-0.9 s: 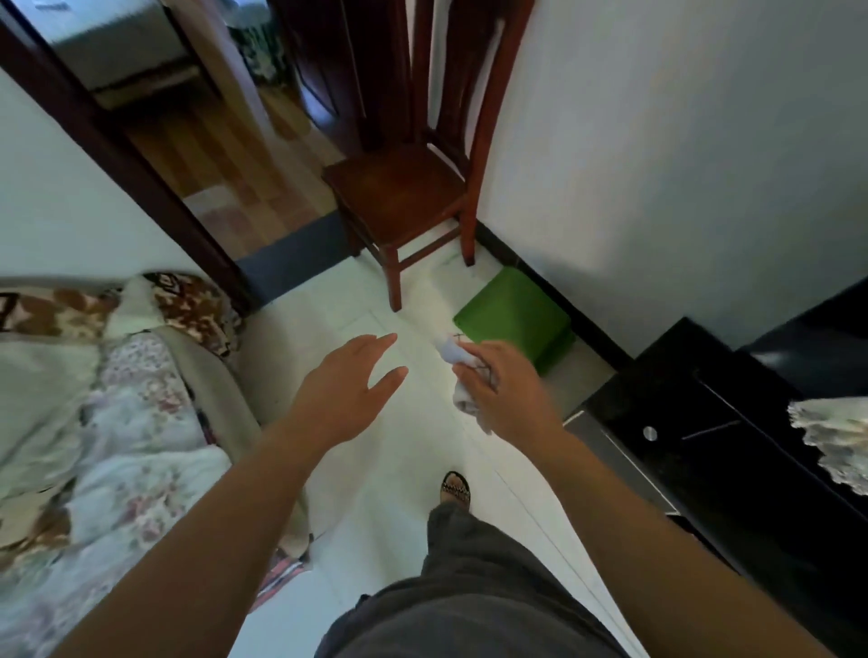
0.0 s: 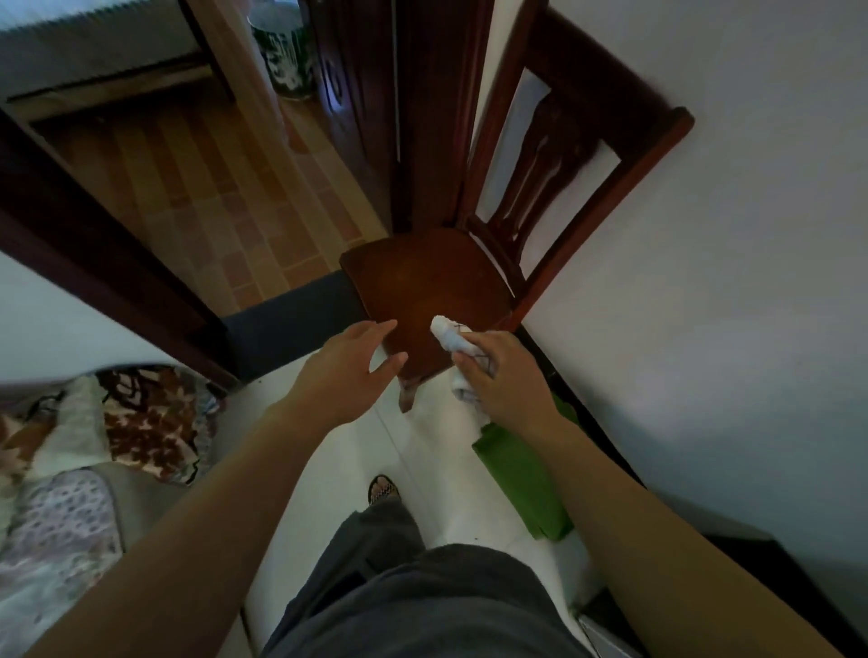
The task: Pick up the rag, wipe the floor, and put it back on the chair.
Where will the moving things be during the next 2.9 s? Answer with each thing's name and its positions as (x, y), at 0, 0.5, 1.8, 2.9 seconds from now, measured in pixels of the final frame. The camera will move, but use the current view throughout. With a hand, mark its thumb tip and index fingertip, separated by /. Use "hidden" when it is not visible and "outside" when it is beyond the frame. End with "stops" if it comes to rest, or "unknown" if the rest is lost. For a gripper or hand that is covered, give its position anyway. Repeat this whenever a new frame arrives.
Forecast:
white checked rag: (458, 353) (453, 245) (439, 260) (441, 205)
left hand: (405, 350)/(394, 315) (415, 232)/(408, 214) (429, 267)/(430, 252) (420, 210)/(423, 183)
right hand: (456, 351)/(457, 346) (450, 237)/(451, 234) (440, 274)/(441, 260) (441, 224)/(448, 212)

